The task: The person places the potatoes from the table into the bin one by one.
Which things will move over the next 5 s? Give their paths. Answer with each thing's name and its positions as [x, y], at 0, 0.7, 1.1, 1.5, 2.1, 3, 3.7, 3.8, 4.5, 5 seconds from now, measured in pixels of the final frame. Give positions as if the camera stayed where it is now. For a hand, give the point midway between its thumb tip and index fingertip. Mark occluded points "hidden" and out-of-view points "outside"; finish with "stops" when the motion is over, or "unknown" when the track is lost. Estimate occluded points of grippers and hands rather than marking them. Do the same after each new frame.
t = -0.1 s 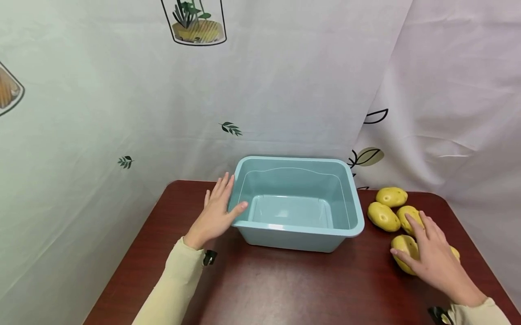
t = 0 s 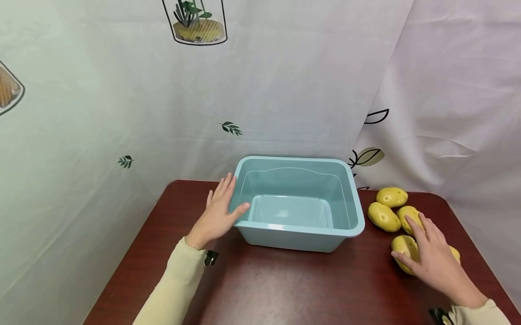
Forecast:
yellow oval potato: [408, 255] [408, 255] [408, 255] [408, 255] [405, 254] [405, 250] [401, 242] [400, 241] [397, 234] [398, 229]
right hand: [401, 237] [400, 251] [401, 259] [403, 259] [403, 257] [404, 252] [399, 243] [399, 242] [394, 234] [398, 228]

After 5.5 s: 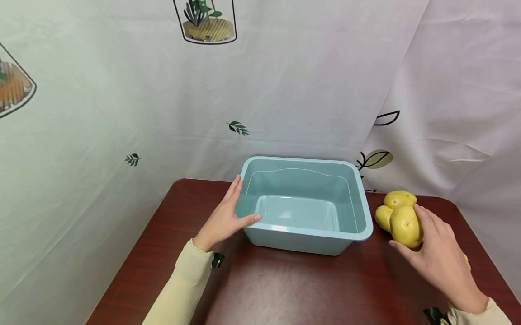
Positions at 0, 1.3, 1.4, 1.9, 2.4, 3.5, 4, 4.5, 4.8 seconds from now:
yellow oval potato: [406, 227] [397, 213] [395, 211] [389, 206] [381, 203] [362, 199] [353, 198] [346, 197] [343, 197]
right hand: [405, 226] [396, 212] [394, 211] [386, 206] [379, 204] [359, 200] [348, 199] [341, 197] [338, 198]

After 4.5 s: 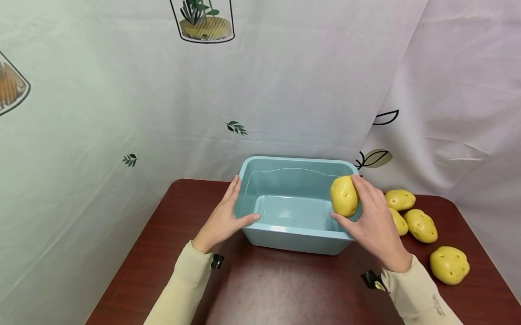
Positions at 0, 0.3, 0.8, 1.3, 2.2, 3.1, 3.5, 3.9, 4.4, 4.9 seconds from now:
yellow oval potato: [345, 197] [343, 197] [340, 201] [340, 202] [331, 226] stops
right hand: [340, 197] [338, 198] [335, 201] [334, 202] [343, 203] [355, 205] [362, 208] [367, 210] [376, 216] [388, 222]

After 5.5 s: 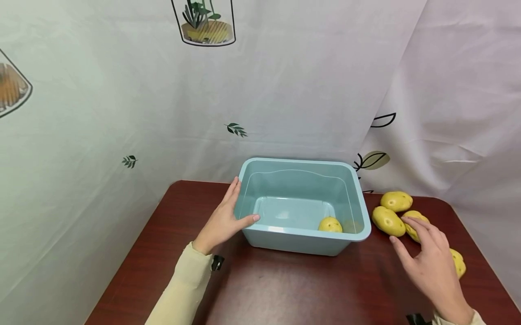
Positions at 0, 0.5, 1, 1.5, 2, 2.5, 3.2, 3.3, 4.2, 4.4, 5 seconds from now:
right hand: [399, 232] [415, 241] [431, 243] [436, 246] [440, 250] [441, 253] [443, 258] [443, 259] [446, 261] [445, 259] [445, 256]

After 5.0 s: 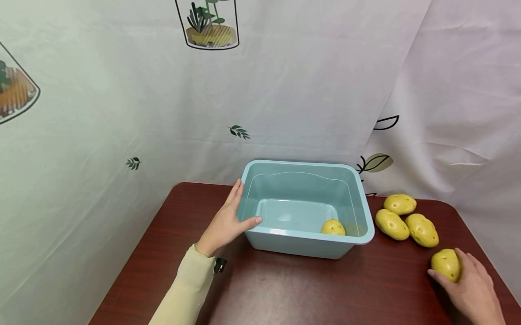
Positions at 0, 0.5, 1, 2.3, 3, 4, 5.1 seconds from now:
plump yellow potato: [449, 266] [448, 264] [446, 263] [441, 255] [438, 251] [433, 246] [427, 240]
right hand: [450, 260] [450, 257] [447, 255] [442, 249] [440, 245] [435, 242] [428, 236]

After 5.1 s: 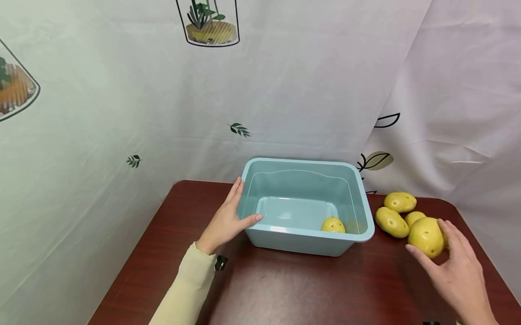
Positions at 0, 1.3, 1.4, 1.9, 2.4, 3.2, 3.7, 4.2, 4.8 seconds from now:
plump yellow potato: [427, 237] [414, 228] [412, 227] [406, 223] [399, 217] [386, 210] [379, 207] [365, 205] [351, 205]
right hand: [428, 234] [411, 225] [410, 224] [405, 221] [396, 215] [383, 211] [375, 208] [360, 205] [346, 204]

